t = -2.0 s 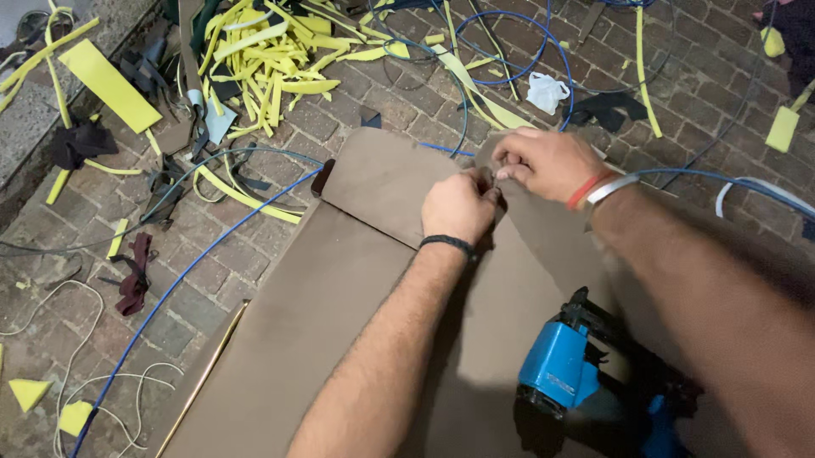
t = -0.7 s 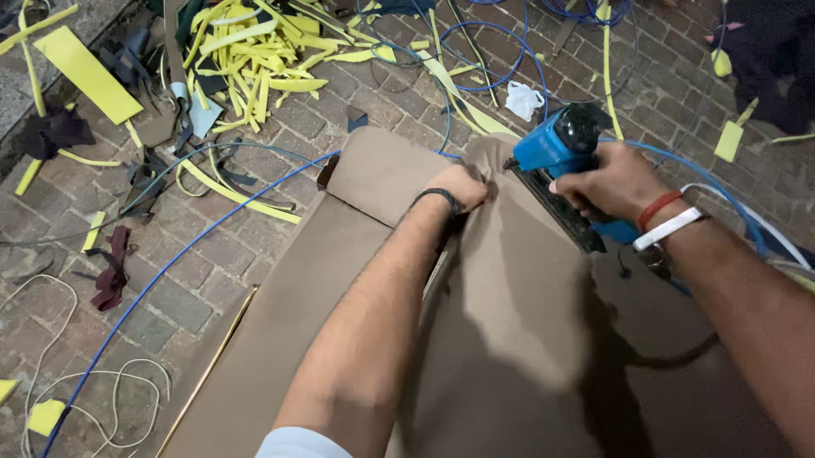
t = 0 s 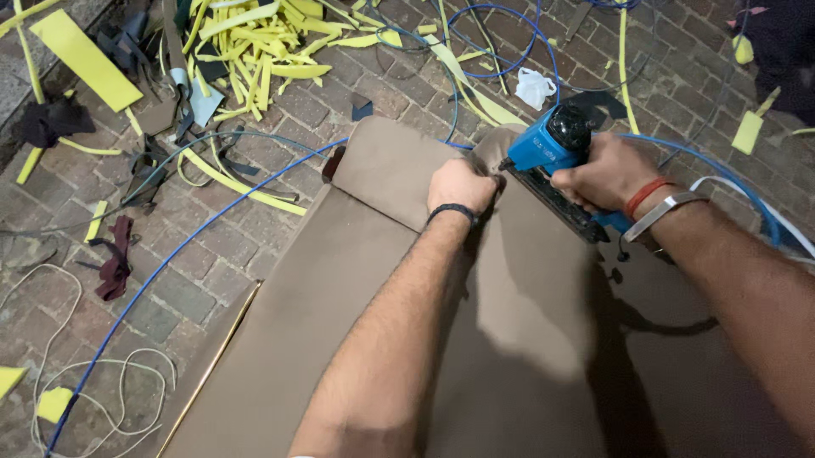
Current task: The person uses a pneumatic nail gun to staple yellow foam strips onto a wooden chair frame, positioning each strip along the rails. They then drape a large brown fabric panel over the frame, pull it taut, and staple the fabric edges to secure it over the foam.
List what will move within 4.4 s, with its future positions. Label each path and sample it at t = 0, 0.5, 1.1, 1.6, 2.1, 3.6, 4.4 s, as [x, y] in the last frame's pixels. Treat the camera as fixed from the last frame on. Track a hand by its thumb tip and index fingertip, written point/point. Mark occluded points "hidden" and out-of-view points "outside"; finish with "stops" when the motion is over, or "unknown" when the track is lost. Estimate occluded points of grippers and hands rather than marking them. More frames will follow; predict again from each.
blue pneumatic staple gun: [560, 159] [555, 167] [543, 186] [540, 205] [518, 227] [495, 269] [477, 315]
large brown fabric panel: [599, 316] [594, 315] [588, 320] [587, 327] [583, 333] [559, 369] [563, 388]
left hand: [497, 180]/[477, 180] [483, 207]/[473, 206] [484, 206]/[471, 207] [461, 252]/[450, 260] [459, 246]/[452, 257] [433, 331]/[414, 333] [424, 320]/[414, 320]
right hand: [556, 180]/[572, 188] [558, 190]/[571, 196] [547, 209]/[558, 208] [543, 229]/[551, 234] [525, 249]/[539, 253] [500, 291]/[518, 295] [482, 341]/[508, 336]

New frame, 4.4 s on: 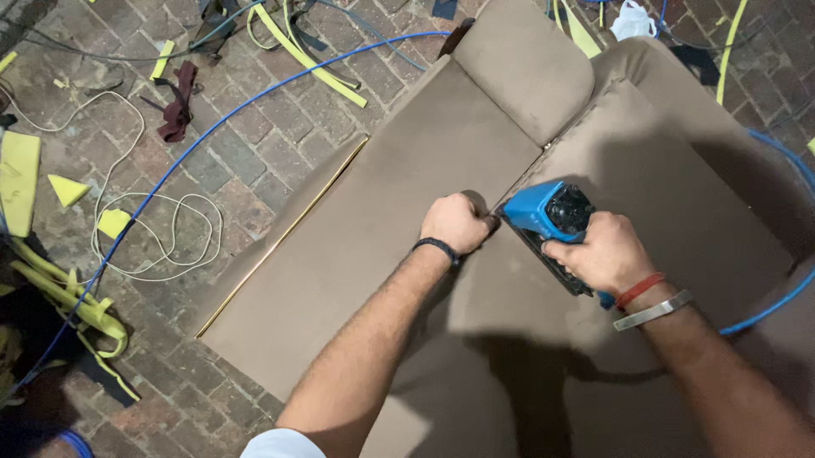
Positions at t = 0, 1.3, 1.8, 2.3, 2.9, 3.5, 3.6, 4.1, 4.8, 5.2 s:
blue pneumatic staple gun: [553, 226] [510, 275] [495, 292] [474, 296] [483, 289] [463, 300] [454, 302] [442, 311] [424, 324] [413, 331]
large brown fabric panel: [611, 305] [603, 306] [591, 311] [567, 310] [574, 313] [574, 306] [571, 309] [567, 313] [559, 317] [552, 325]
left hand: [495, 221]/[482, 221] [444, 295]/[428, 293] [424, 299]/[413, 302] [401, 331]/[383, 328] [397, 317]/[387, 317] [400, 296]/[396, 293] [401, 294]/[397, 292] [388, 319]/[379, 309] [382, 310]/[364, 305] [354, 286]/[350, 281]
right hand: [549, 250]/[572, 253] [507, 295]/[527, 292] [490, 318]/[507, 311] [465, 314]/[486, 300] [473, 302]/[475, 303] [452, 320]/[474, 312] [447, 323]/[473, 318] [434, 327]/[446, 334] [418, 342]/[443, 338] [409, 355]/[429, 359]

